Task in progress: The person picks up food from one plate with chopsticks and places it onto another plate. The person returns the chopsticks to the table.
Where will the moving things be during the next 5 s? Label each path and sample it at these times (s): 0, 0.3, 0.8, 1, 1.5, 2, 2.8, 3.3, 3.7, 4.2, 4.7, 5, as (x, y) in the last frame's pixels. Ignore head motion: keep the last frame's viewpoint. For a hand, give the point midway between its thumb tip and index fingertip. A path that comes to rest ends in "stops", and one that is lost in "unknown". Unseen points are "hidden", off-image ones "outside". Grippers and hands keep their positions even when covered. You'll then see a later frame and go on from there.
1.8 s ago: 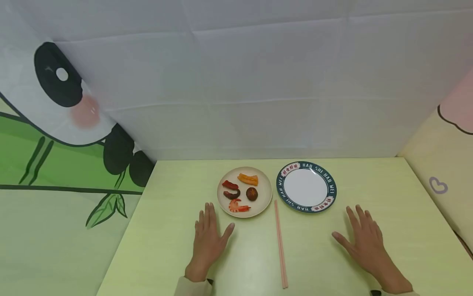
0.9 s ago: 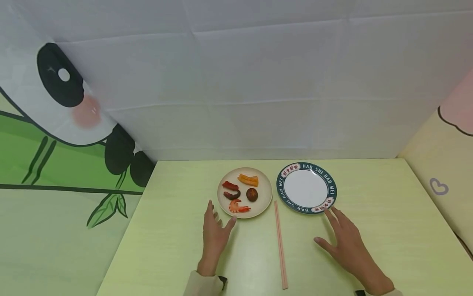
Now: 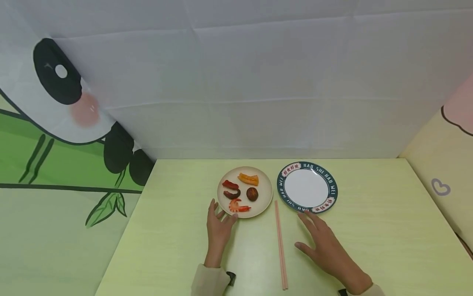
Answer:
pair of wooden chopsticks: (281, 245) (281, 245) (281, 245) (281, 245) (281, 245) (281, 244) (281, 246) (281, 246) (280, 247) (276, 249) (273, 246) (269, 243)
right hand: (290, 227) (286, 228) (281, 231) (279, 231) (274, 230) (271, 227) (271, 229) (270, 230) (270, 234) (269, 239) (267, 234) (266, 233)

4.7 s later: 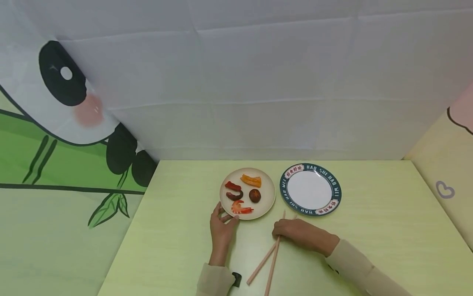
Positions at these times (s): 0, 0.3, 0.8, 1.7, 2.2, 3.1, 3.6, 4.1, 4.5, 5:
pair of wooden chopsticks: (275, 248) (271, 246) (276, 238) (302, 233) (308, 241) (313, 221) (311, 219) (312, 217) (308, 221) (305, 217)
right hand: (270, 237) (268, 235) (268, 228) (273, 224) (279, 224) (281, 213) (282, 209) (280, 211) (276, 213) (276, 208)

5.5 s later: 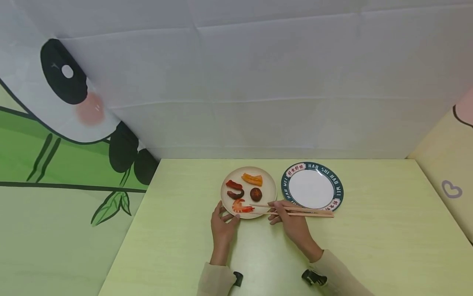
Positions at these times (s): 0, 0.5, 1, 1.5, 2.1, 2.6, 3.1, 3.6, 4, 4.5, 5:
pair of wooden chopsticks: (293, 211) (286, 210) (281, 210) (278, 209) (275, 208) (274, 207) (274, 206) (280, 204) (284, 205) (289, 205) (295, 207)
orange shrimp: (242, 207) (242, 207) (242, 207) (242, 207) (242, 207) (240, 207) (241, 207) (242, 207) (243, 206) (247, 204) (252, 201)
right hand: (265, 203) (260, 204) (255, 203) (253, 204) (250, 203) (248, 203) (249, 202) (257, 200) (262, 200) (268, 199) (273, 198)

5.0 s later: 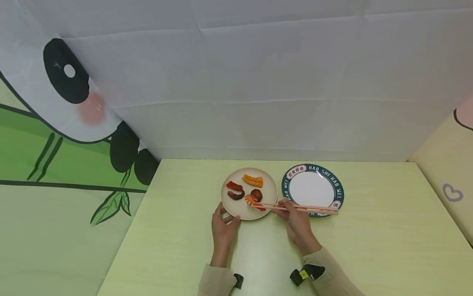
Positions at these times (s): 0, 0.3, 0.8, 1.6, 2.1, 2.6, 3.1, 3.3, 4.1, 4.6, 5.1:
pair of wooden chopsticks: (296, 208) (299, 208) (305, 207) (317, 207) (328, 208) (337, 208) (345, 207) (348, 207) (357, 205) (359, 203) (360, 202)
orange shrimp: (253, 202) (256, 200) (261, 197) (274, 194) (283, 192) (293, 190) (300, 187) (303, 187) (312, 184) (315, 183) (316, 183)
right hand: (274, 199) (278, 198) (284, 197) (298, 196) (307, 196) (316, 195) (324, 194) (326, 193) (334, 190) (335, 188) (336, 186)

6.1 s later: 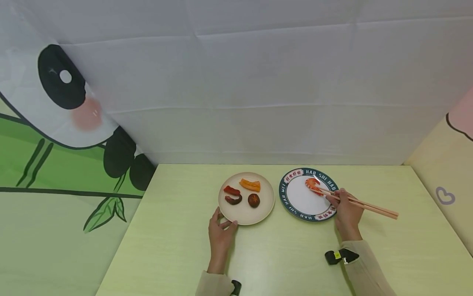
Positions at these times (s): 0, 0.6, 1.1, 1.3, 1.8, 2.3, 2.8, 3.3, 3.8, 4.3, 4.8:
pair of wooden chopsticks: (355, 202) (355, 204) (358, 206) (356, 206) (347, 206) (337, 207) (326, 208) (316, 208) (308, 208) (300, 208) (296, 208)
right hand: (330, 187) (332, 188) (333, 189) (330, 189) (322, 190) (311, 191) (300, 194) (290, 195) (283, 197) (277, 198) (273, 199)

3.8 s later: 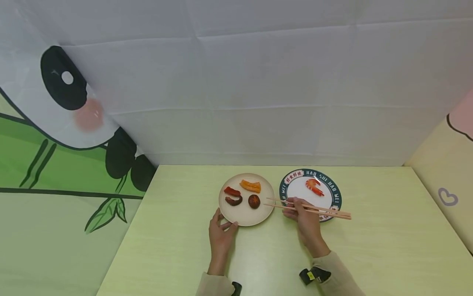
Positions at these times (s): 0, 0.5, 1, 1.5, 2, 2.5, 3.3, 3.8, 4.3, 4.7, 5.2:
pair of wooden chopsticks: (308, 209) (301, 208) (297, 209) (292, 208) (298, 206) (295, 204) (292, 204) (283, 206) (277, 207) stops
right hand: (284, 198) (278, 199) (274, 200) (270, 201) (274, 197) (274, 197) (268, 197) (257, 201) (250, 203) stops

